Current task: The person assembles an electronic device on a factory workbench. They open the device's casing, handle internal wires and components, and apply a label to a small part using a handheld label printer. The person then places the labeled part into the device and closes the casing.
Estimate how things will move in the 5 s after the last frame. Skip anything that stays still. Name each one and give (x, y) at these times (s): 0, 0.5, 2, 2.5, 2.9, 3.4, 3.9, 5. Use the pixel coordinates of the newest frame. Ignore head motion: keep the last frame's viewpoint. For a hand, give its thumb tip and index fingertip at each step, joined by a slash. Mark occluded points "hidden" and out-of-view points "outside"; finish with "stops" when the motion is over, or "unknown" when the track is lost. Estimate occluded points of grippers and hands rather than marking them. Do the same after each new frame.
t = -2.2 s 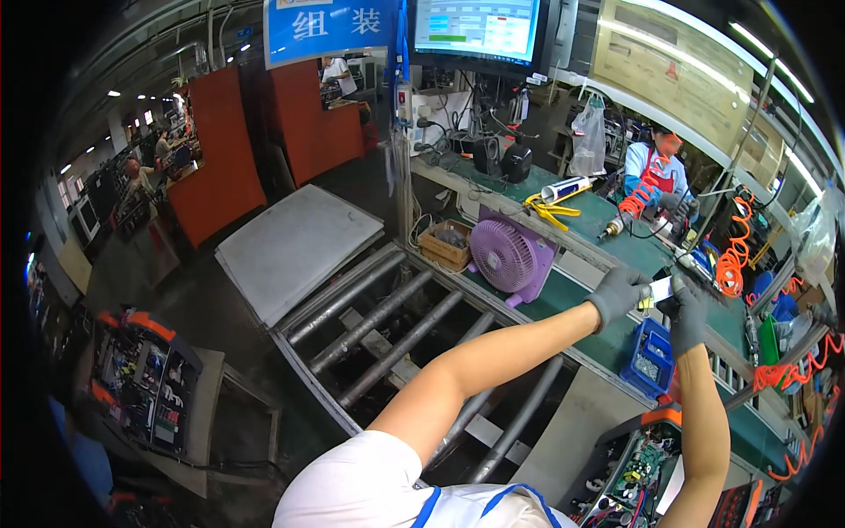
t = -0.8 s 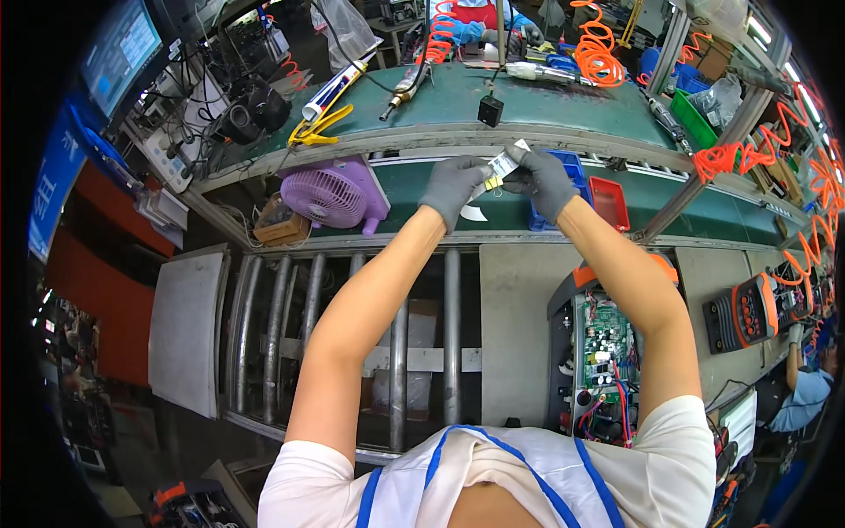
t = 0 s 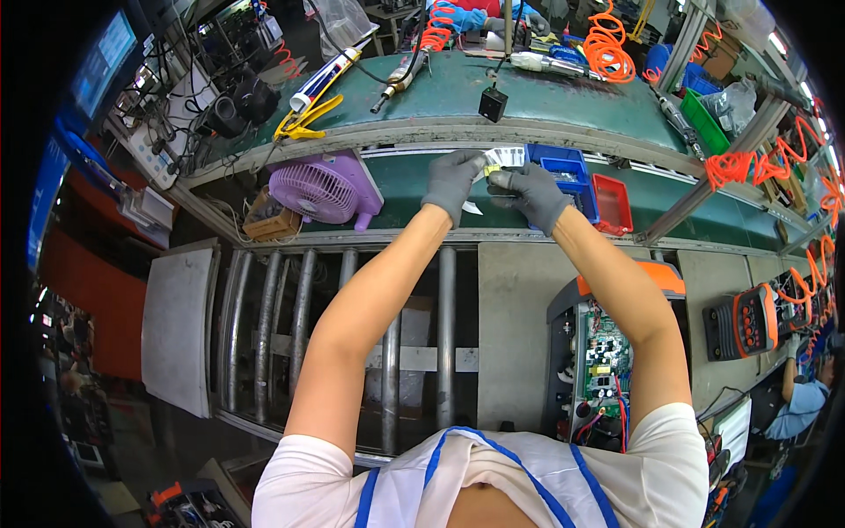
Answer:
white barcode label strip: (495, 160) (485, 155) (481, 135) (490, 135) (492, 136) (493, 137) (504, 194) (494, 194)
small yellow binder clip: (492, 169) (488, 163) (477, 151) (484, 155) (483, 155) (481, 156) hidden hidden
left hand: (481, 160)/(484, 156) (473, 160)/(476, 155) (476, 135)/(474, 138) (487, 138)/(484, 140) (482, 135)/(477, 140) (485, 134)/(484, 141) (496, 191)/(496, 188) (483, 191)/(484, 186)
right hand: (496, 175)/(494, 171) (491, 170)/(485, 172) (494, 129)/(495, 133) (504, 129)/(504, 132) (505, 129)/(505, 132) (502, 130)/(504, 135) (508, 178)/(509, 182) (506, 176)/(498, 180)

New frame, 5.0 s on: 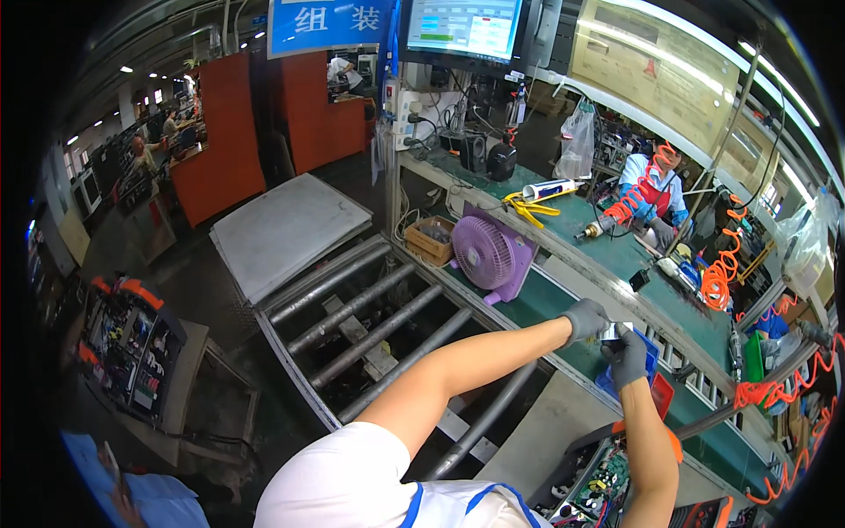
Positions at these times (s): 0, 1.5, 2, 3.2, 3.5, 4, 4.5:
white barcode label strip: (609, 331) (616, 303) (597, 285) (615, 319) stops
left hand: (605, 326)/(605, 325) (609, 298)/(609, 300) (615, 304)/(614, 303) (613, 315)/(612, 312) stops
right hand: (623, 325)/(617, 325) (629, 297)/(626, 302) (623, 299)/(620, 303) (628, 307)/(623, 313) stops

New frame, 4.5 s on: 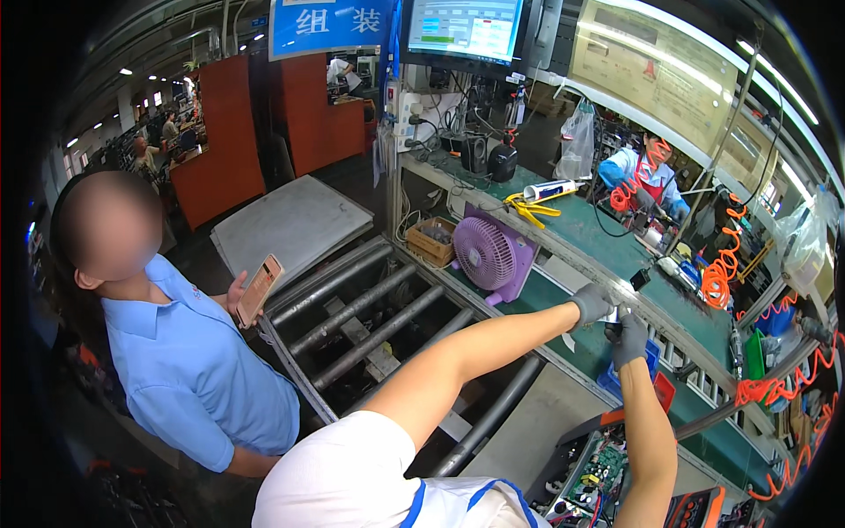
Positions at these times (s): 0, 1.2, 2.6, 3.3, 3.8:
white barcode label strip: (611, 314) (614, 297) (613, 298) (609, 311) (587, 343)
left hand: (611, 310)/(609, 308) (603, 300)/(598, 300) (609, 291)/(607, 293) (612, 301)/(611, 303) (581, 342)/(582, 345)
right hand: (622, 303)/(617, 308) (625, 296)/(621, 299) (624, 291)/(621, 294) (621, 300)/(618, 303) (633, 390)/(637, 391)

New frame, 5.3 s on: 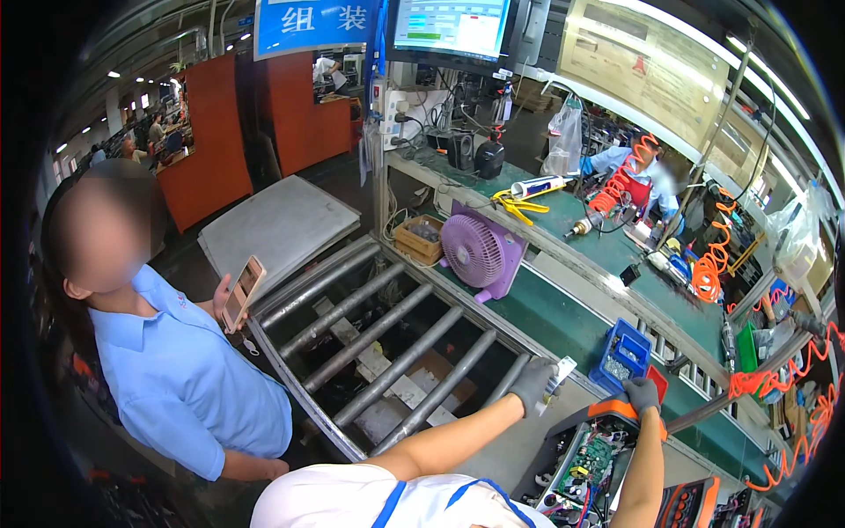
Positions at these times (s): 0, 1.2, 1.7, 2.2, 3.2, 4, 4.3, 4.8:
white barcode label strip: (558, 376) (573, 351) (592, 345) (602, 325) (609, 298) (605, 299) (597, 300) (610, 325)
small yellow binder clip: (551, 388) (561, 373) (574, 356) (585, 339) hidden hidden hidden hidden
left hand: (555, 369)/(560, 369) (572, 344)/(574, 344) (588, 335)/(590, 337) (598, 320)/(600, 320) (608, 295)/(604, 297) (608, 294)/(606, 298) (610, 298)/(608, 304) (613, 320)/(613, 317)
right hand: (625, 383)/(628, 388) (627, 382)/(628, 386) (628, 382)/(630, 388) (627, 376)/(625, 380) (620, 296)/(615, 300) (617, 301)/(614, 300) (620, 310)/(615, 310) (627, 323)/(620, 329)

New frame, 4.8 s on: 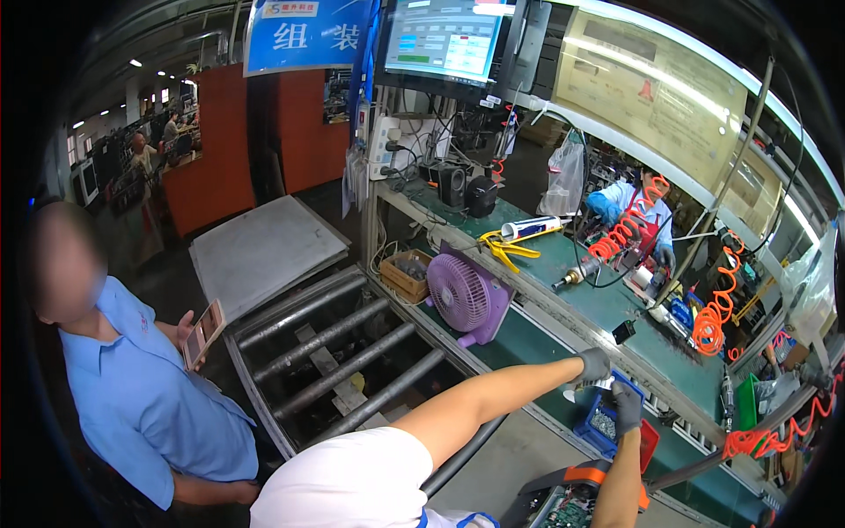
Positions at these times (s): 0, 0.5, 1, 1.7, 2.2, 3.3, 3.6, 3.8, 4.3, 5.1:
white barcode label strip: (601, 383) (606, 387) (607, 390) (593, 360) (588, 363) (552, 440) (556, 449) (560, 454) (548, 471) (547, 490)
small yellow binder clip: hidden hidden hidden (581, 375) hidden (534, 468) (541, 479) (545, 482) (534, 497) (540, 513)
left hand: (604, 377)/(604, 374) (613, 379)/(610, 379) (607, 377)/(606, 376) (599, 350)/(598, 350) (593, 349)/(594, 353) (560, 421)/(565, 417) (564, 423)/(568, 416) (568, 428)/(573, 421) (564, 444)/(568, 437) (569, 453)/(573, 445)
right hand: (619, 382)/(611, 387) (623, 382)/(618, 383) (622, 382)/(619, 380) (630, 384)/(627, 384) (626, 381)/(623, 375) (538, 483)/(541, 464) (534, 497)/(542, 474) (542, 499)/(548, 480) (537, 510)/(537, 495) (554, 526)/(541, 506)

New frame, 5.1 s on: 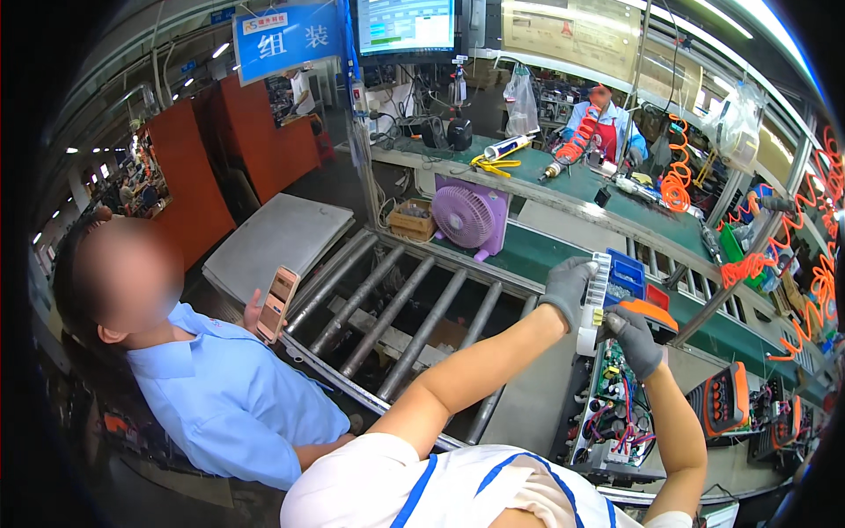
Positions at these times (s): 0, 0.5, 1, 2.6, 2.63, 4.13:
white barcode label strip: (594, 297) (612, 298) (628, 300) (595, 277) (595, 276) (600, 293)
small yellow binder clip: (598, 317) (616, 312) (632, 319) (640, 296) (640, 297) hidden
left hand: (596, 265)/(596, 260) (608, 264)/(612, 259) (627, 270)/(629, 263) (595, 249)/(602, 249) (593, 247)/(601, 249) (600, 259)/(602, 254)
right hand: (612, 319)/(596, 314) (631, 310)/(616, 311) (647, 319)/(632, 319) (651, 295)/(640, 294) (649, 295)/(638, 293) (606, 326)/(600, 326)

